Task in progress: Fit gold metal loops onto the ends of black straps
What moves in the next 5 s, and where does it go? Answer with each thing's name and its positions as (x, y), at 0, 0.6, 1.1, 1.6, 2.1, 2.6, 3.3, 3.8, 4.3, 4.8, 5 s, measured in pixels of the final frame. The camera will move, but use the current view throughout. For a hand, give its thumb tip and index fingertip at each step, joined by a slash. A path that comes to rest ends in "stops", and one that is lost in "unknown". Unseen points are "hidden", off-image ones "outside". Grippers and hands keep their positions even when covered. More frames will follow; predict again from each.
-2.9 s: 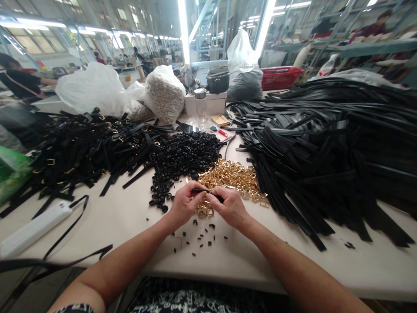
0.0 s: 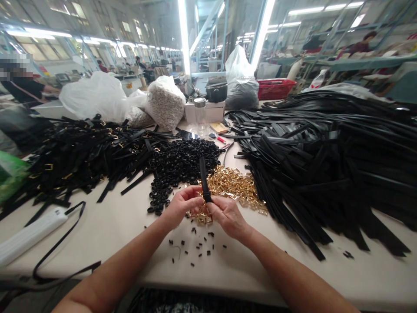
black strap: (205, 183) (212, 173) (211, 173) (210, 175) (209, 176) (205, 181) (204, 181) (210, 180) (215, 177) (208, 177) (207, 178)
small black keeper loop: hidden hidden hidden (162, 216) (169, 214) (176, 213) (203, 204) (207, 200) (207, 195) (200, 192) (202, 193)
left hand: (203, 200)/(204, 191) (170, 174)/(170, 177) (164, 203)/(164, 206) (159, 217)/(162, 217) (161, 217)/(162, 218) (178, 217)/(173, 213) (210, 212)/(199, 204) (208, 204)/(202, 204) (206, 198)/(207, 198) (200, 195)/(197, 195) (201, 195)/(199, 196)
right hand: (207, 203)/(206, 212) (213, 195)/(215, 206) (213, 195)/(215, 206) (211, 197)/(212, 206) (210, 198)/(211, 207) (205, 204)/(207, 215) (207, 200)/(207, 207) (211, 195)/(211, 204) (209, 196)/(208, 201) (208, 198)/(210, 208) (207, 200)/(207, 207)

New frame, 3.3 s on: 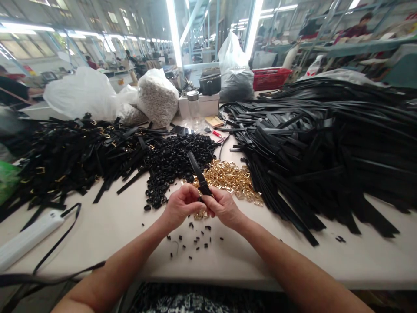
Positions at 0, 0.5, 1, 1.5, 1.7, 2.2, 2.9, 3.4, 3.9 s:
black strap: (199, 176) (205, 174) (210, 171) (203, 172) (203, 173) (196, 179) (197, 183) (201, 187) (198, 182)
small black keeper loop: (199, 199) (203, 194) (203, 190) (196, 187) (198, 188) (202, 193) (202, 197) (200, 197) hidden
left hand: (206, 206)/(195, 199) (204, 199)/(198, 199) (202, 193)/(203, 192) (196, 190)/(193, 190) (196, 190)/(195, 191) (199, 197)/(200, 191) (200, 200)/(201, 195) (197, 196)/(199, 191) (205, 201)/(204, 197)
right hand: (202, 195)/(203, 201) (206, 189)/(207, 198) (204, 190)/(204, 196) (204, 193)/(207, 203) (203, 195)/(203, 202) (205, 199)/(207, 208) (205, 202)/(208, 210) (203, 203)/(207, 212) (207, 200)/(207, 207)

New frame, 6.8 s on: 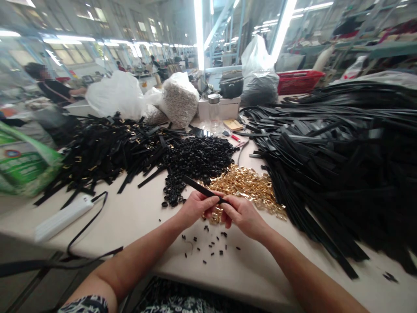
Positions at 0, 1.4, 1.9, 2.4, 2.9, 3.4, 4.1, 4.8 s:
black strap: hidden hidden hidden hidden (280, 192) (256, 188) (224, 205) (224, 209)

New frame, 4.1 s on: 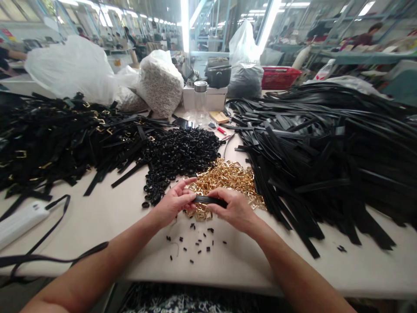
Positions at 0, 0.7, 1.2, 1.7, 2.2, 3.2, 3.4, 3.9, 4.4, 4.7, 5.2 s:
black strap: (210, 201) (211, 206) (213, 205) (209, 206) (215, 193) (215, 192) (220, 193) (211, 195) (213, 198) (214, 203) (214, 196)
small black keeper loop: hidden hidden hidden hidden (155, 173) (196, 184) (199, 192) (200, 192) (206, 195) hidden hidden
left hand: (196, 195)/(196, 180) (203, 206)/(205, 205) (199, 199)/(196, 208) (202, 201)/(199, 210) (154, 170)/(155, 172) (200, 191)/(198, 183) (203, 192)/(202, 186) (204, 192)/(201, 187) (207, 198)/(204, 193) (211, 204)/(208, 199) (202, 194)/(198, 192)
right hand: (208, 206)/(208, 200) (205, 206)/(207, 208) (208, 204)/(210, 205) (204, 206)/(207, 208) (216, 193)/(219, 199) (214, 193)/(216, 196) (215, 192)/(216, 195) (212, 196)/(214, 199) (211, 198)/(211, 197) (204, 207)/(204, 188) (215, 197)/(218, 201)

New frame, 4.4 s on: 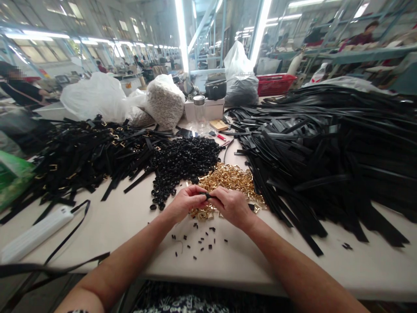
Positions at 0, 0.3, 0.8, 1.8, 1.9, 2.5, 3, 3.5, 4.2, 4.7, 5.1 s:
black strap: (212, 197) (214, 202) (214, 196) (217, 188) (218, 187) (219, 188) (216, 195) (217, 198) (214, 197) (208, 196) (210, 195)
gold metal buckle: hidden hidden hidden (196, 198) (200, 190) (200, 183) (200, 186) (202, 191) (206, 194) (208, 197) (210, 197)
left hand: (206, 197)/(205, 194) (210, 203)/(209, 199) (202, 194)/(199, 193) (200, 195)/(196, 195) (201, 188)/(198, 189) (200, 186)/(200, 187) (198, 187)/(196, 190) (202, 193)/(200, 194) (204, 195)/(201, 193) (209, 196)/(205, 196) (209, 196)/(205, 197)
right hand: (210, 197)/(211, 197) (205, 206)/(204, 189) (214, 197)/(218, 201) (217, 191)/(215, 192) (218, 190)/(216, 192) (218, 190)/(218, 194) (216, 195)/(216, 199) (213, 198)/(212, 201) (214, 201)/(213, 203) (210, 202)/(211, 207) (211, 200)/(215, 206)

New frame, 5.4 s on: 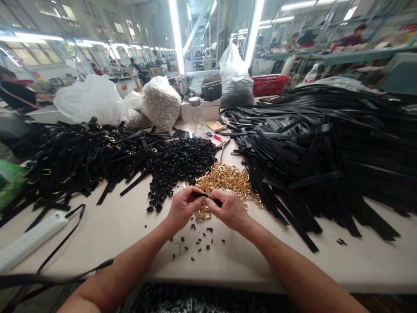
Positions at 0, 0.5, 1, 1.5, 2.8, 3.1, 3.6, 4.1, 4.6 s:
black strap: (208, 197) (212, 204) (205, 203) (208, 185) (202, 177) (202, 178) (201, 179) stops
small black keeper loop: hidden hidden hidden hidden hidden (173, 189) (184, 185) (197, 193) (202, 193)
left hand: (206, 199)/(204, 197) (207, 204)/(209, 196) (206, 202)/(204, 202) (206, 197)/(204, 198) (171, 187)/(169, 189) (170, 194)/(175, 193) (182, 190)/(187, 187) (201, 193)/(198, 190) (201, 194)/(200, 191)
right hand: (208, 199)/(216, 207) (208, 204)/(211, 211) (211, 196)/(215, 198) (203, 198)/(200, 195) (208, 194)/(212, 204) (208, 195)/(211, 203) (207, 196)/(209, 204) (205, 199)/(206, 206) (207, 198)/(210, 205)

